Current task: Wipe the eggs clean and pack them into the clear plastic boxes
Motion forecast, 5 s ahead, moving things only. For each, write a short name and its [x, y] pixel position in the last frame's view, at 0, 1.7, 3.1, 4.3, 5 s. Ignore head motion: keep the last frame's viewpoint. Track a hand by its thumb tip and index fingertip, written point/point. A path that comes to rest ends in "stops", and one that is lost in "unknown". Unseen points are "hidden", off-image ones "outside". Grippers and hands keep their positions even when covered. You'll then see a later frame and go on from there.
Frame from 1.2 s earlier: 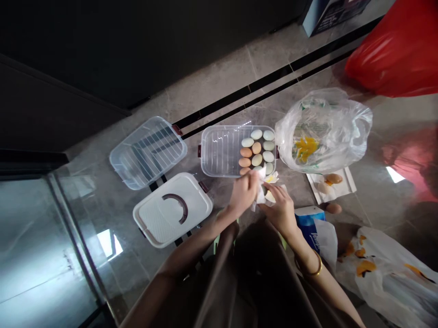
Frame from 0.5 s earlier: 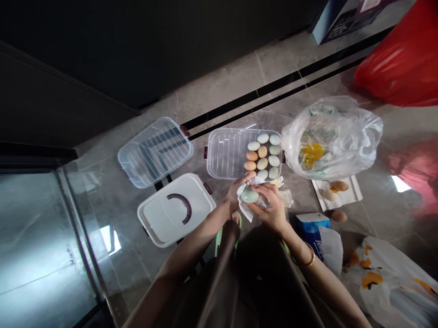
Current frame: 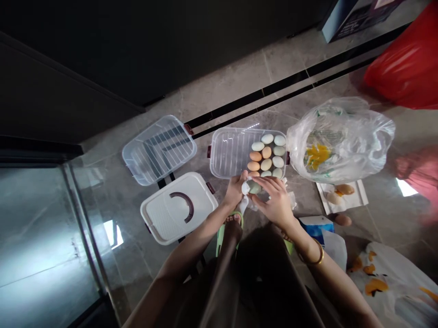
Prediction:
crumpled white tissue: [246, 193] [257, 157] [337, 219] [397, 258] hidden
brown egg: [342, 220] [342, 220] [367, 235] [413, 280] [417, 295]
left hand: [249, 169]/[246, 184] [252, 141]/[253, 142] [346, 212]/[335, 206] [413, 268]/[394, 251] unknown

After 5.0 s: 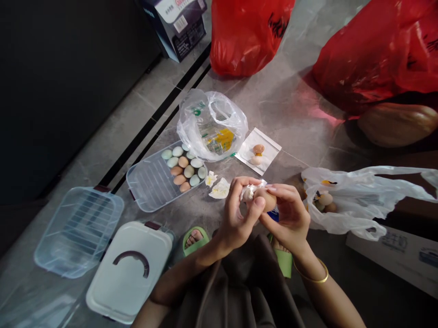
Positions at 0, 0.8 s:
brown egg: [266, 199] [186, 183]
right hand: [259, 210]/[270, 192] [182, 191]/[182, 179]

